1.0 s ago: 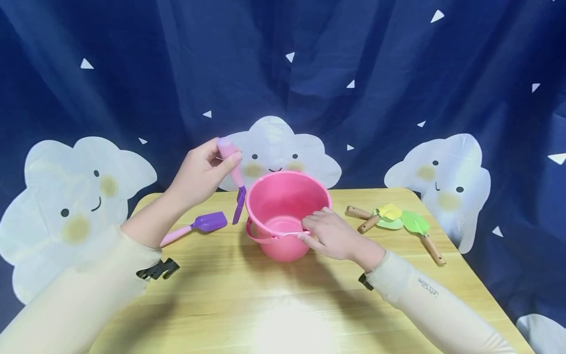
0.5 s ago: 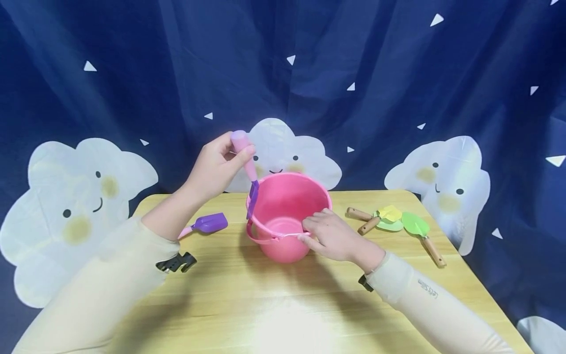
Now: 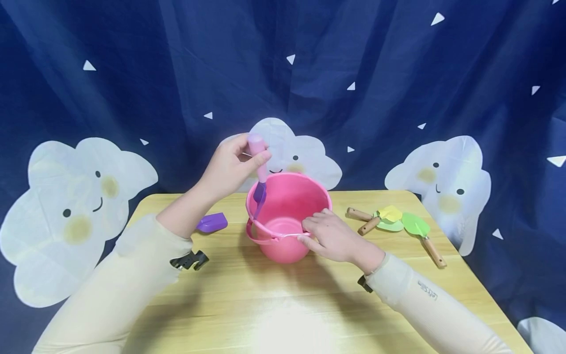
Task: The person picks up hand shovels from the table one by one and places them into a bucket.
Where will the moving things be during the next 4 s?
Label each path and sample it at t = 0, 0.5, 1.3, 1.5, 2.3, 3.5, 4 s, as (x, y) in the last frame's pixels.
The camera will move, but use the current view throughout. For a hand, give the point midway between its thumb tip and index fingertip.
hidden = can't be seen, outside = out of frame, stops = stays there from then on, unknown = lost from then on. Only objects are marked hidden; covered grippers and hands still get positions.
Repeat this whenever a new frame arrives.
purple shovel with pink handle: (263, 179) (269, 177) (276, 192) (277, 194) (280, 207) (278, 214) (279, 215)
left hand: (266, 151) (271, 150) (281, 168) (282, 170) (283, 185) (284, 212) (284, 217)

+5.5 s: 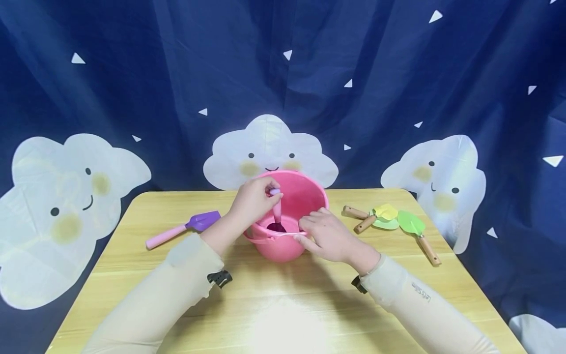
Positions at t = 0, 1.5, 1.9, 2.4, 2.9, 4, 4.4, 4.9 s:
left hand: (279, 193) (271, 184) (271, 183) (271, 188) (272, 184) (273, 192) (275, 192) (281, 193)

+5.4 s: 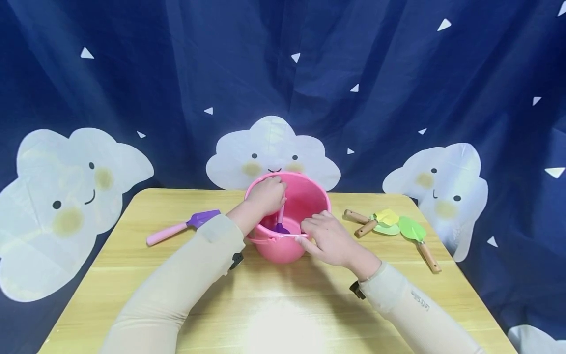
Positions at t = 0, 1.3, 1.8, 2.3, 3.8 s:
left hand: (285, 194) (280, 188) (265, 186) (248, 185) (189, 192)

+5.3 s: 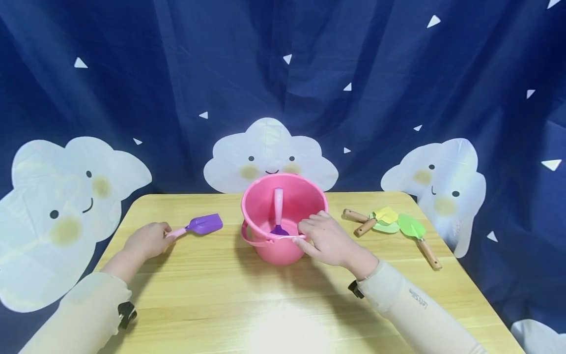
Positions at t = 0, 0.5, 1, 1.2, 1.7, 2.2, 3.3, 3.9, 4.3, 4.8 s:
purple shovel with pink handle: (185, 230) (185, 231) (185, 230) (185, 230) (186, 229) (191, 224) (205, 212) (208, 211) (206, 213) (204, 217)
left hand: (169, 237) (165, 242) (161, 245) (161, 245) (160, 242) (165, 233) (183, 211) (192, 203) (193, 198) (194, 198)

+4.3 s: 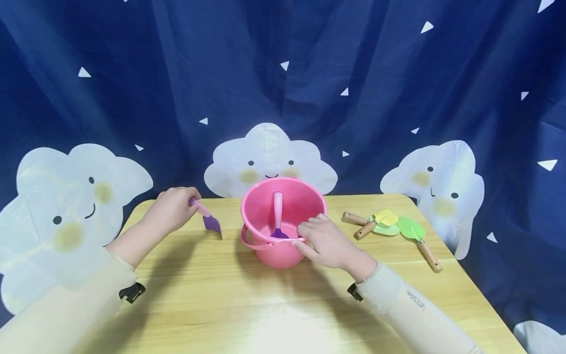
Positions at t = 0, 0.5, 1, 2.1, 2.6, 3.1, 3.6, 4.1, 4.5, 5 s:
purple shovel with pink handle: (205, 213) (203, 216) (202, 214) (210, 190) (220, 183) (226, 177) (230, 173) (235, 165) (246, 169) (254, 176)
left hand: (194, 202) (194, 202) (197, 198) (204, 171) (214, 163) (219, 155) (225, 150) (227, 141) (237, 146) (247, 157)

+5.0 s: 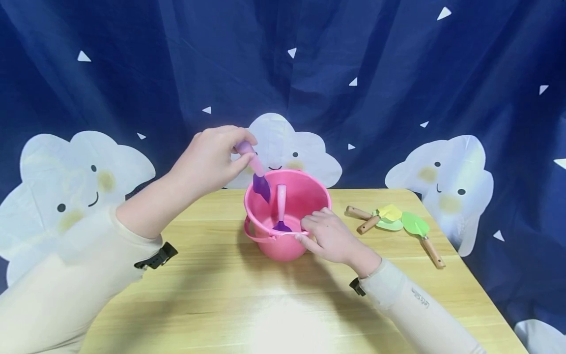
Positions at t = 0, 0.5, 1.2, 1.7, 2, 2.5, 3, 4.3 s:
purple shovel with pink handle: (258, 169) (262, 182) (269, 198) (273, 207) (276, 209) (279, 212) (283, 214) (289, 210)
left hand: (251, 150) (257, 165) (265, 183) (270, 192) (274, 196) (279, 201) (285, 201) (283, 192)

